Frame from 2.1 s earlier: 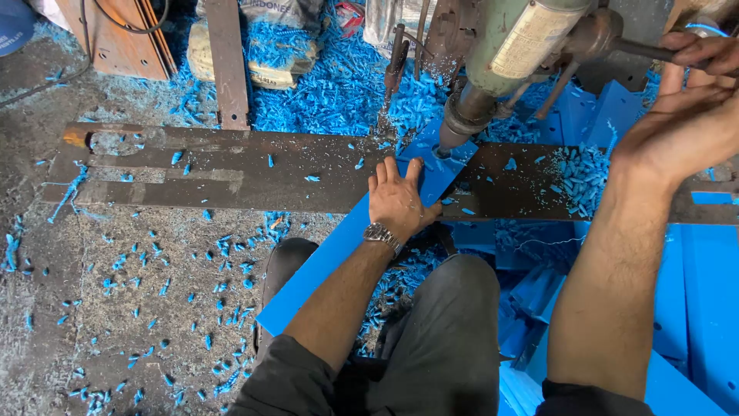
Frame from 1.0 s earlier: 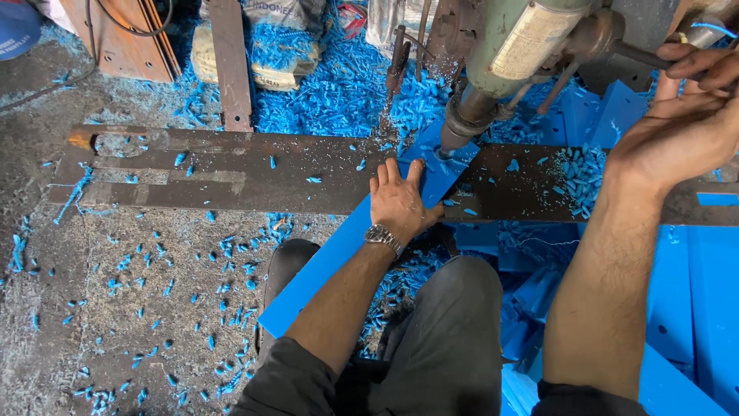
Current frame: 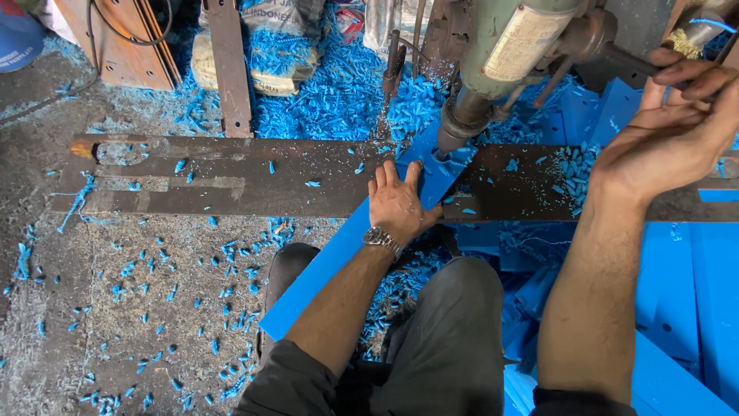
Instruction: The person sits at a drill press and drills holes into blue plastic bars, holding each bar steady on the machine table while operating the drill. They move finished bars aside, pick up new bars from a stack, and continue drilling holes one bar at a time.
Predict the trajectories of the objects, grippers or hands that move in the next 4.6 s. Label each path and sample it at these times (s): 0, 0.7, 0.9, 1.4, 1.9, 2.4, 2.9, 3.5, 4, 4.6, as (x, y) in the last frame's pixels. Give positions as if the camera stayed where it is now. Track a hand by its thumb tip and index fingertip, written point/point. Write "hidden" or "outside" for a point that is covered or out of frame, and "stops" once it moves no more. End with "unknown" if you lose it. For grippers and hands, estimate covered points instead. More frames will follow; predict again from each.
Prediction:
blue plastic bar: (352, 237) (352, 235) (352, 238) (352, 238) (353, 237) (352, 237) (356, 236) (339, 290) (333, 350) (337, 355)
drill press feed handle: (621, 57) (621, 57) (618, 60) (610, 57) (604, 58) (600, 55) (593, 111) (580, 213) stops
left hand: (435, 206)/(414, 165) (435, 206)/(413, 164) (434, 208)/(413, 165) (434, 207)/(413, 165) (435, 207)/(414, 163) (437, 203)/(415, 161) (441, 209)/(415, 170) (427, 271)/(417, 218) (420, 333)/(414, 288) (423, 338)/(418, 294)
right hand: outside/(695, 103) (738, 105)/(691, 112) (736, 100)/(691, 108) (725, 103)/(681, 117) (714, 108)/(676, 120) (708, 103)/(669, 96) unknown

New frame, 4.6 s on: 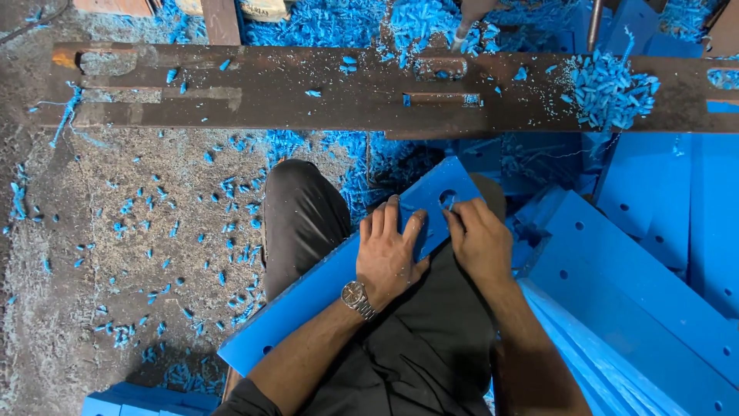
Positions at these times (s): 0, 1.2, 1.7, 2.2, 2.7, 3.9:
right hand: (444, 214)/(453, 212) (441, 202)/(446, 202) (449, 201)/(453, 198) (437, 205)/(445, 206) (439, 207)/(440, 198) (535, 174)/(541, 185)

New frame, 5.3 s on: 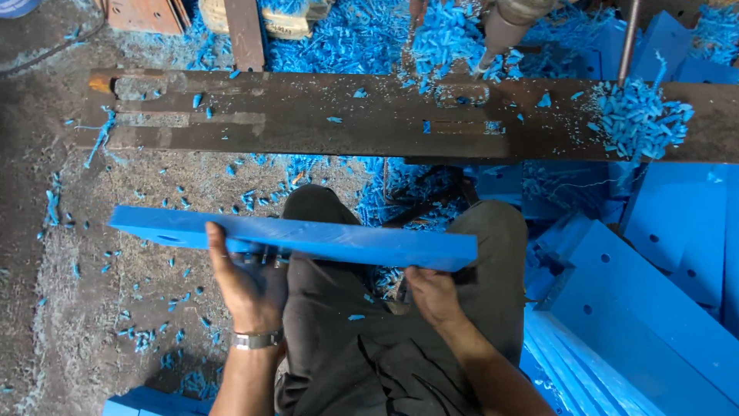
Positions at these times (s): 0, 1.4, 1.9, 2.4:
blue plastic bar: (294, 239) (367, 162) stops
left hand: (212, 230)/(236, 232) (433, 166)/(421, 115) (447, 145)/(421, 89) (452, 136)/(417, 85)
right hand: (410, 269)/(412, 267) (493, 205)/(490, 197) unknown

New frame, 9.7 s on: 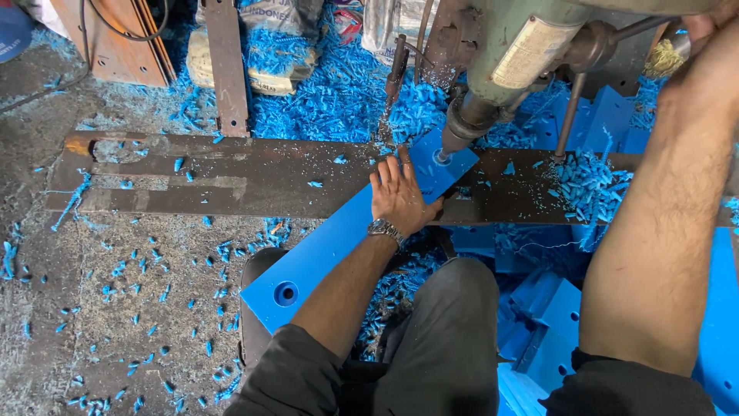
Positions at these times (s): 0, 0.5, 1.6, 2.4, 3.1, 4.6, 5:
drill press feed handle: (614, 37) (618, 35) (619, 38) (624, 35) (625, 41) stops
right hand: outside/(719, 5) outside/(712, 13) outside/(717, 21) outside/(714, 26) outside/(712, 39) outside/(701, 63) outside/(716, 64)

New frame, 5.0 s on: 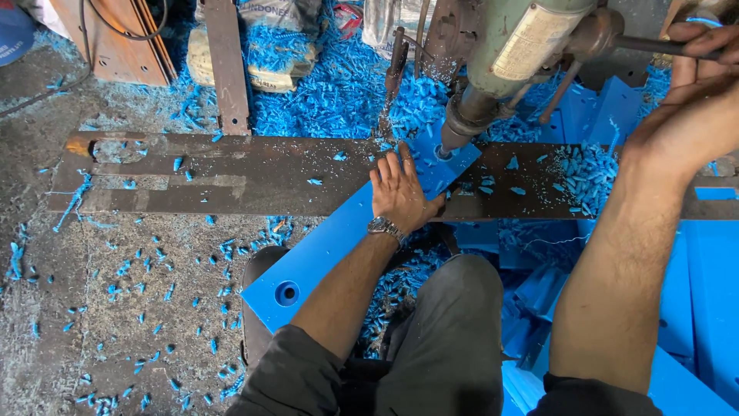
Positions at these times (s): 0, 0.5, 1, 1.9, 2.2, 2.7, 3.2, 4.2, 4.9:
drill press feed handle: (628, 43) (630, 46) (631, 51) (626, 59) stops
right hand: outside/(719, 60) outside/(716, 74) outside/(719, 88) outside/(702, 103) (734, 88)/(697, 108) (737, 91)/(697, 114) (735, 94)/(697, 115) (722, 101)/(688, 129) (728, 103)/(689, 124)

